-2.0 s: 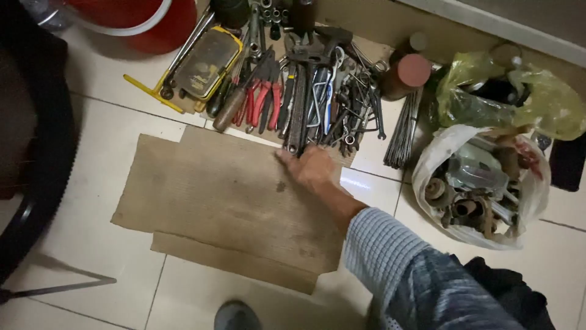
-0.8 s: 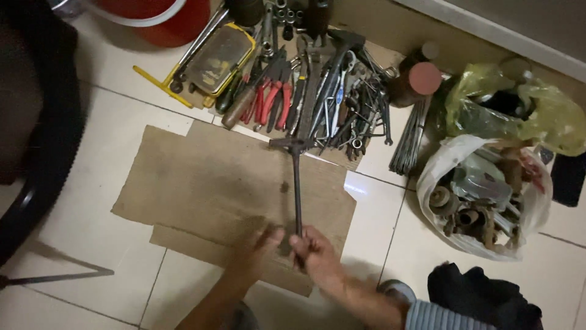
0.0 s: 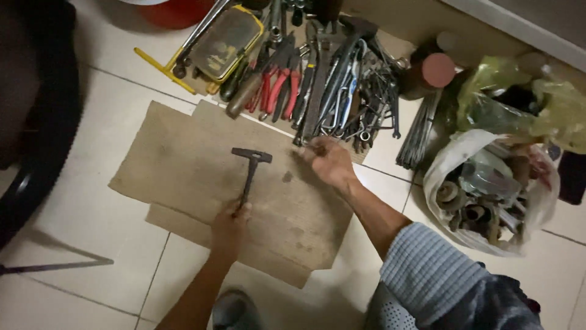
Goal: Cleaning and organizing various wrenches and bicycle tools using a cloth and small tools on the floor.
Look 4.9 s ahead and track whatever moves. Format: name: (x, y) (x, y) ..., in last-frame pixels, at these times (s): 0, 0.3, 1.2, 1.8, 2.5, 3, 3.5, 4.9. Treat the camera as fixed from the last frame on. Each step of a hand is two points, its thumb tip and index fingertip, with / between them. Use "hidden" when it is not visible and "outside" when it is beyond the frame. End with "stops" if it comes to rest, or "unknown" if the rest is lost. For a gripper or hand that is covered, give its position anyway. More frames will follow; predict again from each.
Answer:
small dark metal hammer: (250, 179) (260, 157) (286, 93) (283, 100) stops
blue and white toothbrush: (349, 92) (349, 92) (341, 79) (346, 100) (303, 212) (305, 221) stops
dark metal pliers: hidden hidden hidden hidden hidden (349, 140) (347, 163) (290, 188)
large silver hex key: (334, 110) (334, 110) (334, 110) (334, 110) (334, 110) (344, 151) hidden (303, 198)
left hand: (254, 213)/(250, 207) (261, 185)/(263, 190) (289, 141)/(289, 126) (344, 138)/(338, 150) (311, 219)/(302, 223) (326, 168)/(322, 170) (351, 169)/(346, 173) (290, 200)/(297, 197)
right hand: (305, 150)/(316, 142) (350, 121)/(367, 125) (349, 112)/(366, 87) (361, 135)/(364, 113) (328, 130)/(367, 108) (343, 144)/(354, 126) (358, 173)/(354, 167) (361, 163)/(359, 158)

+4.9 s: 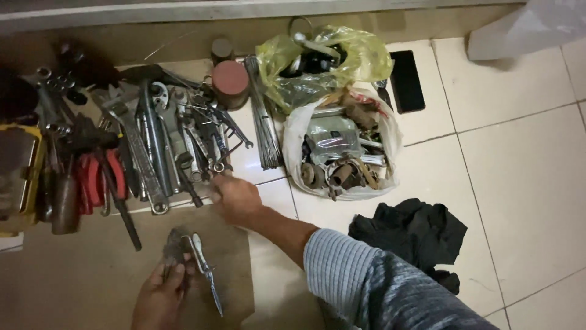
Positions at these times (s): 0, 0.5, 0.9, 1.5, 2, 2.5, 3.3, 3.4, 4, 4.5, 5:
dark metal pliers: (173, 255) (183, 254) (176, 250) (150, 258) (148, 257) (150, 258) (136, 269) (135, 273) (147, 270) hidden hidden
dark L-shaped socket wrench: (188, 186) (188, 186) (188, 186) (185, 191) (166, 256) (167, 261) (153, 282) (153, 282) (153, 282) hidden hidden
bunch of small open-end wrenches: hidden hidden hidden (187, 147) (187, 147) (190, 139) (181, 146) (184, 154) (143, 262) (144, 266) (133, 271)
left hand: (178, 267)/(187, 257) (189, 257)/(200, 256) (188, 255)/(196, 253) (176, 241)/(185, 248) (173, 244)/(179, 242) (175, 246)/(186, 250) (148, 273)/(148, 267) (141, 270)/(141, 269) (173, 270)/(144, 266) (158, 274)/(133, 254) (178, 267)/(129, 267)
right hand: (217, 194)/(216, 189) (195, 174)/(205, 159) (208, 181)/(208, 169) (202, 201)/(197, 194) (191, 178)/(199, 169) (192, 157)/(211, 150) (198, 166)/(215, 156) (198, 169)/(216, 160) (175, 269)/(187, 263) (159, 291)/(170, 277) (175, 251)/(189, 236)

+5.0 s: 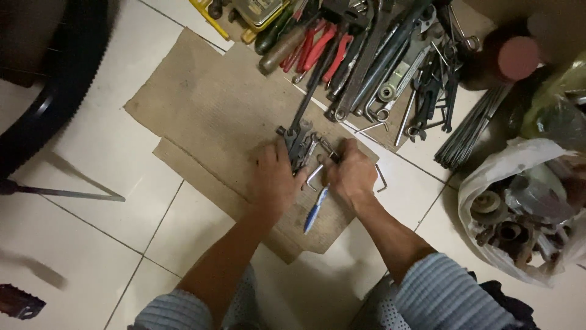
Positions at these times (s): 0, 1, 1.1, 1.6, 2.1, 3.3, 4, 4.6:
blue and white toothbrush: (320, 202) (320, 202) (320, 202) (320, 202) (320, 202) (367, 218) (378, 236) (381, 234)
dark metal pliers: hidden hidden hidden hidden hidden (296, 162) (296, 162) (308, 150)
bunch of small open-end wrenches: (299, 149) (314, 152) (307, 150) (307, 151) (316, 161) (323, 172) stops
orange-handled screwdriver: (330, 151) (383, 173) (399, 182) (420, 176) (392, 188) hidden (420, 208) (427, 226)
left hand: (309, 172)/(280, 139) (311, 175)/(292, 145) (305, 173)/(288, 146) (300, 167)/(288, 150) (309, 183)/(292, 163) (366, 231)/(356, 229) (325, 203)/(321, 205) (299, 183)/(301, 169)
right hand: (323, 160)/(337, 157) (367, 189)/(381, 180) (370, 194)/(380, 187) (394, 179)/(403, 182) (374, 190)/(377, 185) (396, 200)/(389, 200) (393, 221)/(403, 209) (470, 285)/(503, 285)

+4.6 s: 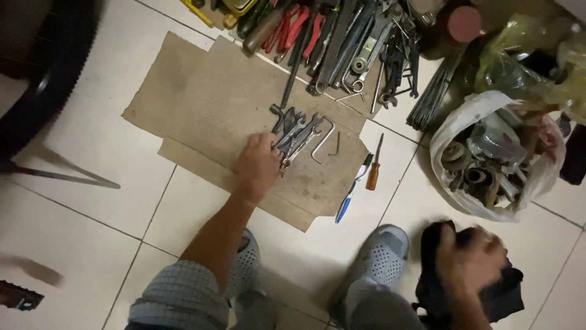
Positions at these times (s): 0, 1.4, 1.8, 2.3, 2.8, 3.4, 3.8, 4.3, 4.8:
dark metal pliers: (283, 128) (326, 145) (370, 198) (368, 181) (363, 186) (371, 196) (337, 200) (367, 218) (345, 229)
black cloth: (467, 273) (408, 213) (379, 210) (376, 235) (387, 232) (407, 214) (420, 211) (436, 241) (455, 252)
left hand: (276, 155)/(276, 141) (310, 183)/(307, 183) (343, 218)/(348, 219) (375, 180)/(373, 193) (362, 169)/(359, 191) (410, 217)/(378, 213) (357, 202)/(364, 207) (394, 231)/(400, 215) (393, 233)/(385, 245)
right hand: (438, 229)/(467, 225) (430, 200)/(422, 206) (373, 224)/(368, 209) (389, 230)/(379, 242) (398, 223)/(391, 234) (432, 179)/(415, 188) (470, 194)/(459, 196) (461, 214)/(447, 229) (408, 255)/(426, 224)

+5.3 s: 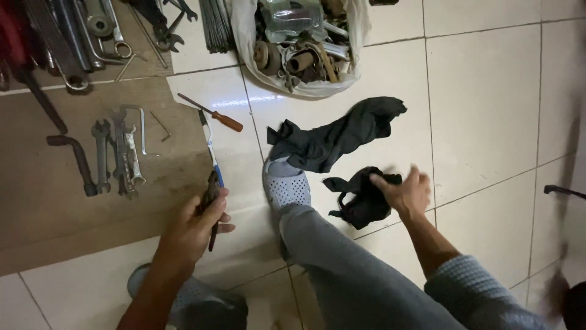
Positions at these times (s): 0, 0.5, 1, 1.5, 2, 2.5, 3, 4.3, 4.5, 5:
dark metal pliers: (211, 204) (200, 200) (199, 188) (169, 210) (133, 205) (112, 182) (72, 191) outside outside (94, 220)
black cloth: (364, 197) (380, 150) (269, 181) (263, 160) (238, 170) (228, 158) (234, 139) (209, 180) (217, 201) (260, 200)
left hand: (220, 202)/(227, 199) (219, 199)/(225, 195) (225, 212)/(219, 171) (185, 236)/(177, 229) (158, 223)/(152, 208) (152, 195)/(148, 181) (110, 191)/(112, 193) outside/(2, 181) (12, 195)/(8, 186) (79, 192)/(85, 197)
right hand: (371, 174)/(406, 166) (410, 144)/(404, 141) (283, 212)/(254, 170) (301, 159)/(268, 123) (257, 176)/(232, 170) (229, 188)/(200, 160) (267, 130)/(260, 113) (251, 192)/(234, 181) (271, 233)/(263, 225) (285, 172)/(278, 179)

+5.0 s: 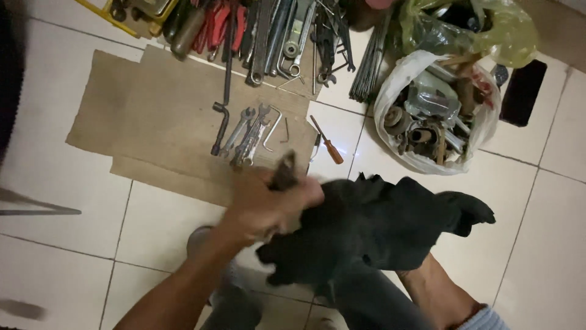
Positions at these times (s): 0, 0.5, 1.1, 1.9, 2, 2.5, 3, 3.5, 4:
dark metal pliers: (285, 177) (298, 194) (297, 189) (313, 189) (318, 197) (315, 162) (308, 178) (287, 177) (286, 177)
black cloth: (353, 229) (351, 195) (351, 216) (347, 182) (350, 181) (340, 188) (332, 210) (319, 201) (324, 193)
left hand: (296, 155)/(282, 160) (320, 204)/(317, 198) (324, 198)/(318, 188) (319, 203)/(321, 203) (324, 203)/(323, 207) (322, 169)/(324, 163) (300, 178)/(322, 178) (290, 178)/(301, 186) (294, 182)/(294, 189)
right hand: (392, 217)/(382, 219) (384, 188)/(368, 190) (358, 196)/(356, 195) (346, 193)/(335, 182) (346, 177)/(339, 173) (328, 200)/(329, 200) (331, 225)/(327, 220) (321, 215)/(322, 205) (324, 209)/(322, 189)

